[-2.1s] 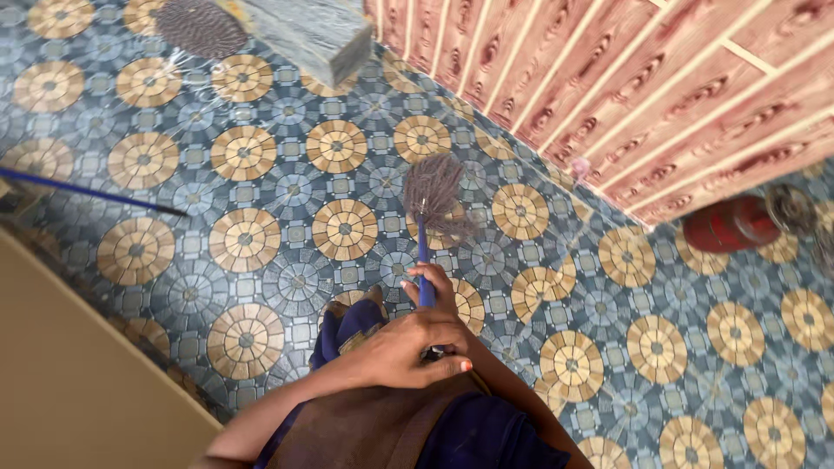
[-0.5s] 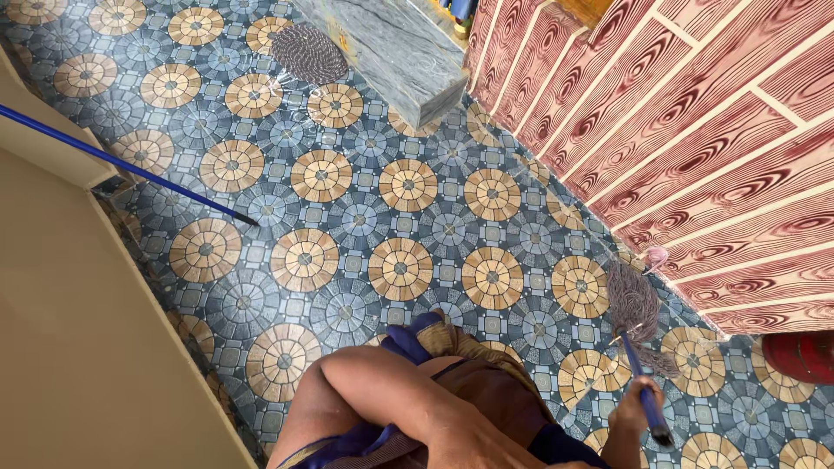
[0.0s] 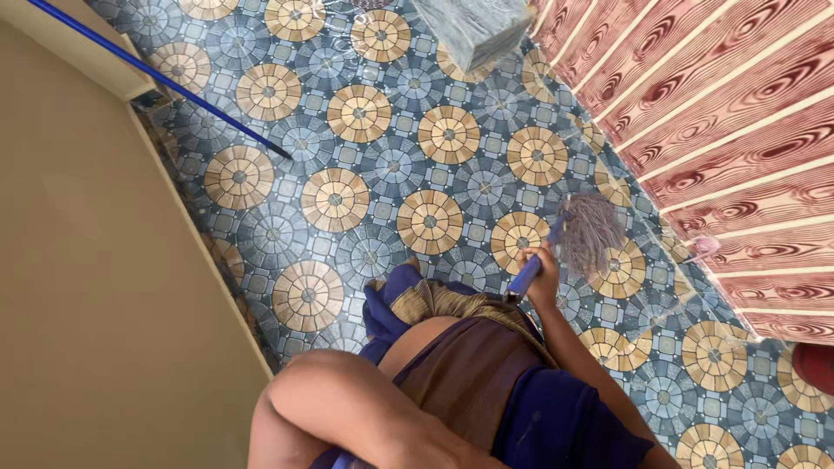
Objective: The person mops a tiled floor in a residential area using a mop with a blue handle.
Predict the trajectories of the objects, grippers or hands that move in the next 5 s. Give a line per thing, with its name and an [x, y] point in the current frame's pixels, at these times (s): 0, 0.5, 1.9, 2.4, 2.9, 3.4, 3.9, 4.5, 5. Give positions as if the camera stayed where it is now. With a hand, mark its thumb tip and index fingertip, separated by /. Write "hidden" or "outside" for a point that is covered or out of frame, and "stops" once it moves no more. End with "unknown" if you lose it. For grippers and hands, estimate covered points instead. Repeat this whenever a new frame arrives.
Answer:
string mop with blue handle: [558, 238] [433, 202] outside outside [705, 451] outside outside outside outside
right hand: [516, 255]/[523, 250] [410, 266]/[415, 254] [483, 410]/[499, 407] [493, 466]/[502, 468] [594, 412]/[607, 409] [670, 467]/outside outside outside outside

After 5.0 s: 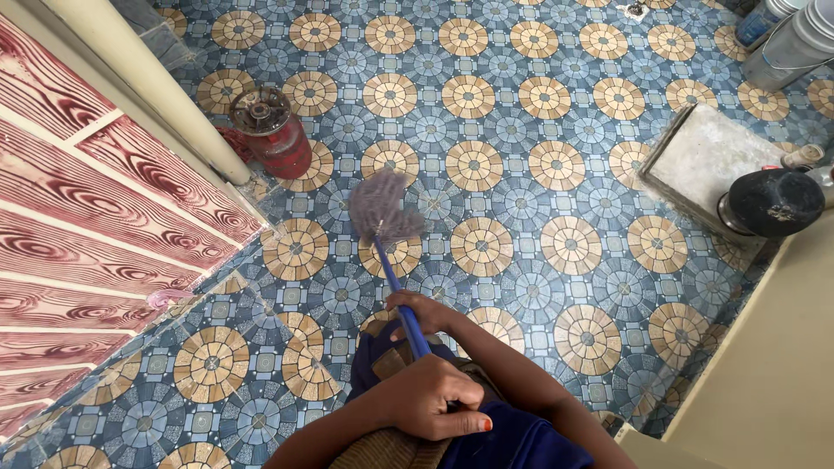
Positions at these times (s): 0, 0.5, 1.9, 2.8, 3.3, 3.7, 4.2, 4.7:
string mop with blue handle: [388, 268] [369, 215] [582, 204] [677, 167] [704, 188] [668, 123] [642, 68] [662, 48]
left hand: [484, 427]/[448, 415] [452, 355]/[434, 340] [537, 250]/[507, 241] [662, 224]/[637, 218] [679, 130]/[660, 148] [615, 44]/[613, 80] [645, 101]/[623, 104] [702, 69]/[682, 79]
right hand: [394, 337]/[388, 310] [385, 277]/[387, 263] [523, 243]/[526, 235] [611, 213]/[619, 209] [633, 214]/[639, 207] [590, 169]/[592, 163] [588, 127]/[592, 109] [621, 124]/[623, 95]

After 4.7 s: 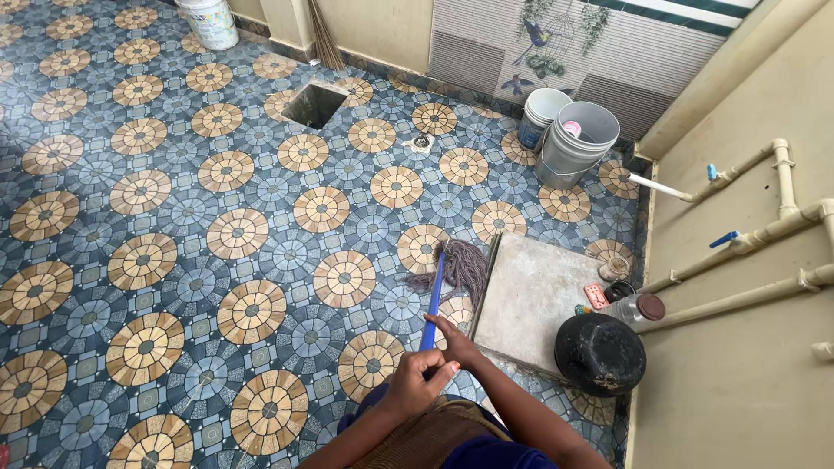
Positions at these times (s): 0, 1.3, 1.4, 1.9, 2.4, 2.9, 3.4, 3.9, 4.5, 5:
string mop with blue handle: [437, 287] [474, 266] [488, 285] [429, 301] [246, 454] outside [387, 337] [301, 392] outside [174, 407]
left hand: [456, 367]/[440, 378] [438, 338]/[419, 348] [433, 340]/[416, 352] [397, 403]/[378, 421] outside [450, 439]/outside [343, 440]/[363, 439] outside outside [284, 427]/[294, 448]
right hand: [430, 351]/[426, 314] [438, 305]/[440, 298] [443, 314]/[445, 307] [394, 348]/[397, 340] outside outside [384, 381]/[379, 373] [341, 425]/[332, 412] outside [251, 432]/[242, 427]

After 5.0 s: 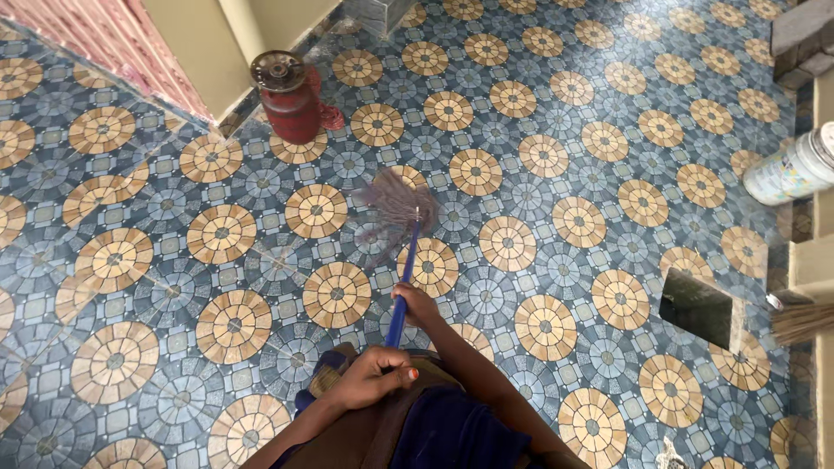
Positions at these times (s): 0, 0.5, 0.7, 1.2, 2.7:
string mop with blue handle: [412, 250] [541, 328] [542, 369] [511, 277] [450, 184]
left hand: [417, 374]/[398, 386] [437, 315]/[430, 337] [429, 288]/[430, 312] [412, 286]/[411, 304] [387, 254]/[389, 245]
right hand: [391, 308]/[395, 299] [472, 344]/[480, 327] [474, 354]/[480, 340] [454, 300]/[454, 285] [413, 220]/[415, 213]

